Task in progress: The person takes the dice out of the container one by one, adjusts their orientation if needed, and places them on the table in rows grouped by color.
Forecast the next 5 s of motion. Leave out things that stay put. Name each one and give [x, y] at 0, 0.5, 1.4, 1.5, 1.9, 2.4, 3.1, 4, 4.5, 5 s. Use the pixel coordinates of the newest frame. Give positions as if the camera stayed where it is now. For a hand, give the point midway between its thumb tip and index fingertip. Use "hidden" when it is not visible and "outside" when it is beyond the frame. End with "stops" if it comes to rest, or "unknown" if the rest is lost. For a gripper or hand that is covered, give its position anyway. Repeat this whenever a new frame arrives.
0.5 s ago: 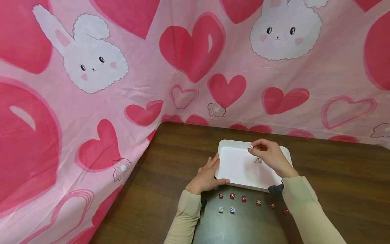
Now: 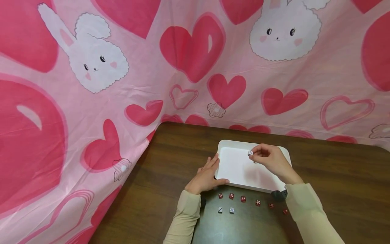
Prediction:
white die: [250, 154] [253, 159] [253, 170] [252, 172] [252, 180] [251, 189] [248, 204] [246, 212] stops
right hand: [251, 156] [254, 163] [254, 175] [254, 176] [254, 185] [253, 193] [249, 209] [247, 217] stops

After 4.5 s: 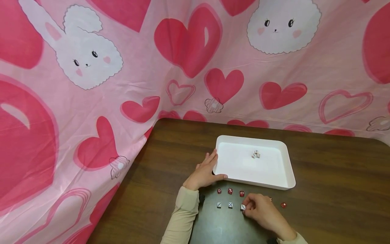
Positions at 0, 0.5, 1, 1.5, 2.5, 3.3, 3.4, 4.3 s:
right hand: [246, 213] [245, 212] [246, 213] [246, 213] [254, 198] [260, 172] [261, 171] [259, 161]

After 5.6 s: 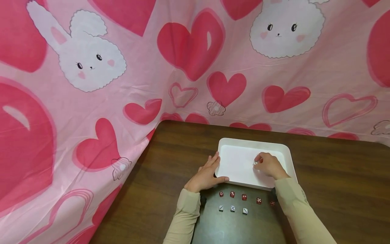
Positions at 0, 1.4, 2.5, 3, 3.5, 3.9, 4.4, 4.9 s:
white die: [255, 163] [255, 166] [258, 165] [260, 163] [263, 161] [264, 163] [265, 169] [267, 175]
right hand: [257, 166] [257, 170] [257, 168] [260, 165] [263, 163] [264, 165] [264, 171] [267, 177]

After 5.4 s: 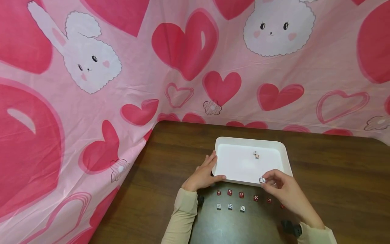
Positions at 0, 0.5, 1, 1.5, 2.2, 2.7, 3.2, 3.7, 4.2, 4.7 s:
white die: [262, 180] [262, 189] [262, 199] [260, 207] [257, 211] stops
right hand: [263, 184] [263, 194] [263, 203] [261, 211] [260, 216] [262, 216] [261, 216] [262, 216] [265, 213] [266, 197]

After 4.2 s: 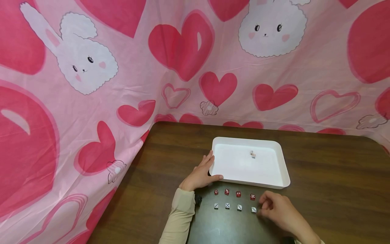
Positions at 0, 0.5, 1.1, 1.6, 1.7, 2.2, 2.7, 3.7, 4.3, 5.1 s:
right hand: [261, 211] [262, 195] [265, 169] [262, 157] [261, 156] [258, 157] [257, 159] stops

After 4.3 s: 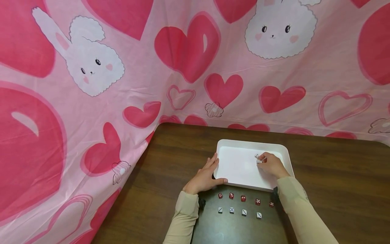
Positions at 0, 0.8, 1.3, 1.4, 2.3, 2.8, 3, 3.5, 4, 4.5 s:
white die: [260, 161] [261, 159] [261, 159] [261, 159] [265, 160] [267, 159] [268, 159] [271, 159] [272, 161] [275, 166]
right hand: [261, 164] [262, 163] [263, 163] [263, 163] [266, 164] [268, 163] [268, 163] [269, 162] [271, 164] [275, 169]

